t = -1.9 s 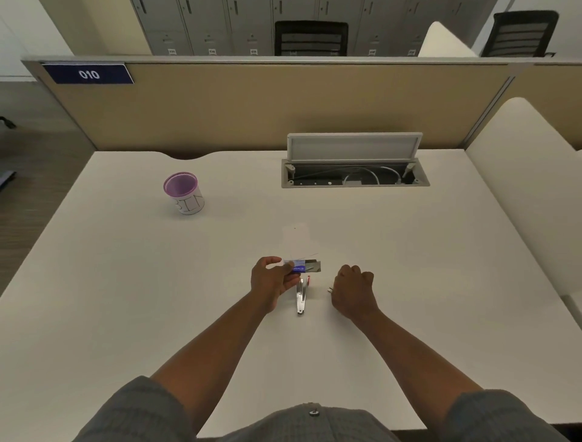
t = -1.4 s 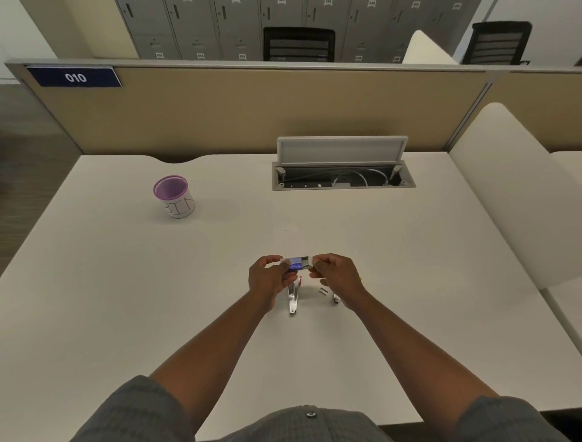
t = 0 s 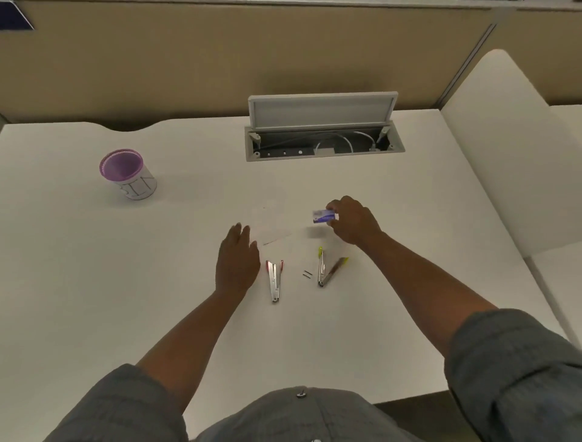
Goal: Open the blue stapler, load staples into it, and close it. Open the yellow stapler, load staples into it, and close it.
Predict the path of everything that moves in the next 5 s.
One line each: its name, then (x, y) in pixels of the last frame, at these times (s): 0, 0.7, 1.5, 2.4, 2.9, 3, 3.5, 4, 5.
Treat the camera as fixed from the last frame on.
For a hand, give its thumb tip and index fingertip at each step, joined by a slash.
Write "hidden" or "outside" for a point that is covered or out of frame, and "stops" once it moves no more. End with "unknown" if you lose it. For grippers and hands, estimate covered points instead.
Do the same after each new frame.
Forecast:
small blue staple box: (324, 216) (334, 178) stops
yellow-tipped metal stapler: (326, 272) (326, 272) (326, 272) (318, 263) (302, 251) (298, 250) (290, 251) (284, 254) (284, 257)
left hand: (251, 244)/(243, 230) (250, 258)/(237, 239) (283, 244)/(279, 246) (307, 253)/(302, 252) (295, 238)/(293, 240) (291, 236)/(290, 238) (284, 235)/(284, 234) (281, 246)/(281, 235) (280, 255)/(292, 255)
right hand: (330, 221)/(330, 210) (340, 181)/(340, 172) (341, 228)/(342, 228) (340, 268)/(342, 262) (326, 287)/(324, 265) (323, 287)/(323, 264) (306, 239)/(297, 226) (278, 235)/(272, 217) (287, 239)/(286, 239)

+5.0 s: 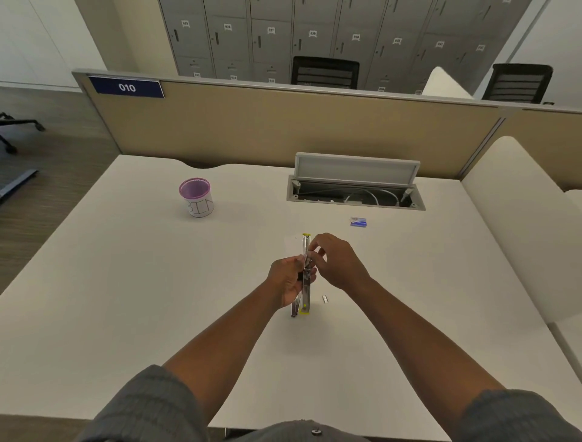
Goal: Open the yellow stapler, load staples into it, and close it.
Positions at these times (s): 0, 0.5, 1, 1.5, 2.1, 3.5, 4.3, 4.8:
yellow-tipped metal stapler: (306, 273) (311, 275) (307, 271) (301, 276) (298, 275) (307, 284) stops
strip of staples: (326, 299) (326, 299) (326, 299) (326, 299) hidden (311, 263) (314, 267) hidden
left hand: (304, 266)/(314, 266) (312, 269)/(319, 268) (305, 265)/(313, 267) (305, 267)/(311, 267) (303, 260)/(308, 262) (308, 276)/(317, 273) (312, 280)/(320, 277) (311, 280)/(318, 279)
right hand: (312, 252)/(311, 252) (319, 257)/(317, 258) (315, 262)/(312, 262) (315, 265)/(309, 260) (322, 302)/(327, 295) (312, 260)/(309, 260) (324, 262)/(319, 265) (322, 264)/(321, 268)

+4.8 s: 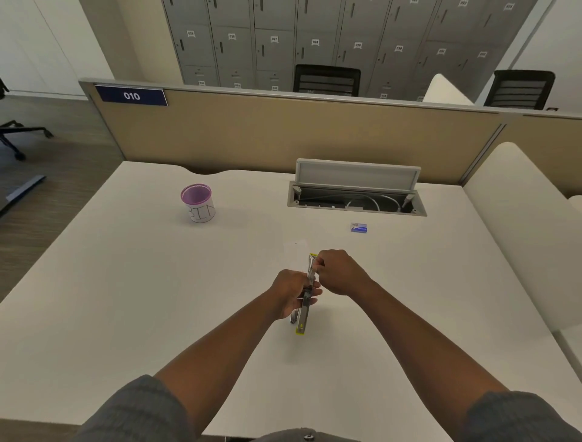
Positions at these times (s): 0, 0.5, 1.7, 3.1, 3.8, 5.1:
yellow-tipped metal stapler: (306, 293) (306, 295) (306, 296) (307, 293) (312, 295) (305, 267)
right hand: (321, 269)/(320, 273) (323, 274)/(321, 272) (315, 270)/(314, 268) (312, 276)/(316, 262) (323, 256)/(318, 269) (314, 287)/(309, 259)

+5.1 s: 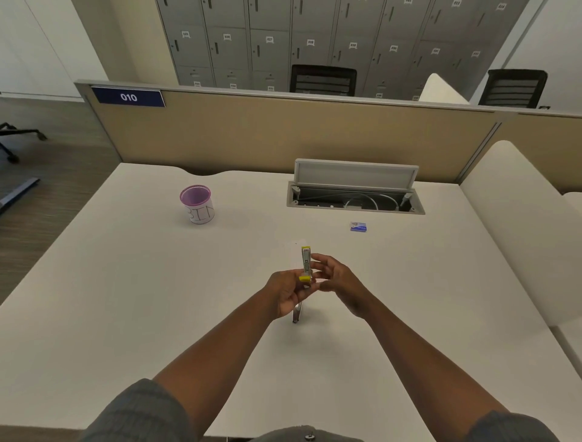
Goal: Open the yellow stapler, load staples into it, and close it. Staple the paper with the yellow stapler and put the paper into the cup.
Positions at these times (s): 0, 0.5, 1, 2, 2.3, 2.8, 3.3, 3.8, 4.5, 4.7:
yellow-tipped metal stapler: (306, 267) (310, 266) (318, 270) (327, 265) (334, 280) (330, 293) (332, 298) stops
small white paper: (296, 254) (296, 254) (296, 254) (296, 254) (296, 254) (305, 249) (305, 256) (309, 255) (316, 255) (318, 258)
left hand: (308, 283)/(316, 277) (308, 278)/(321, 272) (314, 281)/(312, 262) (307, 274)/(316, 251) (292, 266)/(297, 258) (297, 266)/(292, 251) (293, 261)/(297, 259) (303, 257)/(305, 248) (304, 265)/(308, 255) (304, 266)/(309, 258)
right hand: (317, 287)/(311, 259) (305, 274)/(307, 262) (317, 275)/(316, 265) (325, 270)/(325, 262) (333, 281)/(341, 281) (324, 294)/(337, 290) (326, 277)/(328, 265) (319, 263)/(314, 246) (326, 251)/(326, 246) (327, 257)/(327, 247)

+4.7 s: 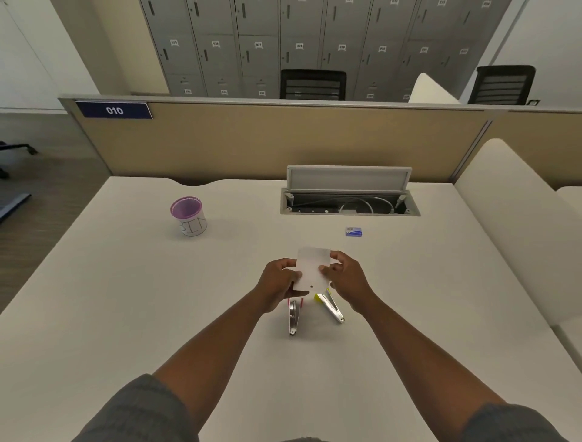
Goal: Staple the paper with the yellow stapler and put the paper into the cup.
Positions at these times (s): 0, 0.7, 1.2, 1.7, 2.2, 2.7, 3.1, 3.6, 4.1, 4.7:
yellow-tipped metal stapler: (331, 306) (331, 306) (331, 306) (331, 306) (331, 306) (331, 306) (329, 304) (326, 299) (328, 289) (322, 291)
small white paper: (312, 270) (314, 278) (314, 281) (311, 290) (306, 278) (306, 269) (299, 267) (292, 269) (293, 269) (299, 266)
left hand: (299, 277)/(304, 268) (303, 275)/(307, 264) (301, 280)/(309, 270) (297, 282)/(311, 276) (306, 286)/(291, 276) (300, 278)/(300, 273) (292, 281)/(296, 266) (282, 284)/(285, 271) (285, 281)/(283, 271) (285, 275)/(289, 265)
right hand: (321, 267)/(322, 257) (329, 268)/(318, 259) (321, 274)/(319, 263) (317, 273)/(315, 278) (321, 272)/(317, 276) (317, 274)/(313, 275) (319, 296)/(333, 289) (320, 294)/(333, 297) (327, 279)/(316, 284) (319, 276)/(310, 286)

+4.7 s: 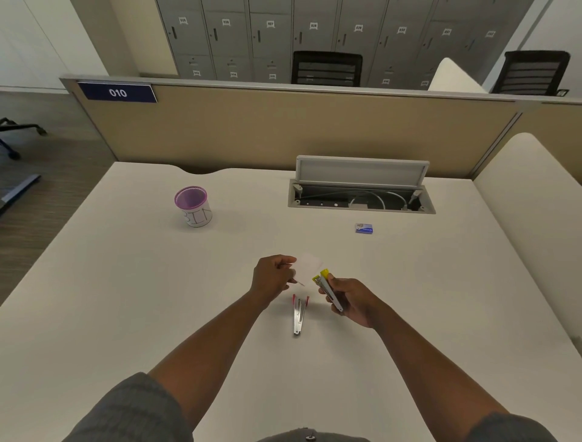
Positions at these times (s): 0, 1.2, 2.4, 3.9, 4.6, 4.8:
yellow-tipped metal stapler: (329, 291) (325, 280) (325, 279) (335, 318) (338, 321) (338, 321)
small white paper: (306, 270) (310, 270) (313, 264) (311, 268) (317, 280) (314, 276)
left hand: (291, 274)/(295, 263) (302, 273)/(298, 277) (304, 271)/(299, 274) (300, 274)/(295, 277) (311, 264)/(311, 273) (306, 271)/(303, 275)
right hand: (327, 277)/(317, 287) (321, 264)/(315, 273) (317, 266)/(318, 273) (328, 312)/(350, 296) (317, 276)/(317, 267) (319, 273)/(314, 260)

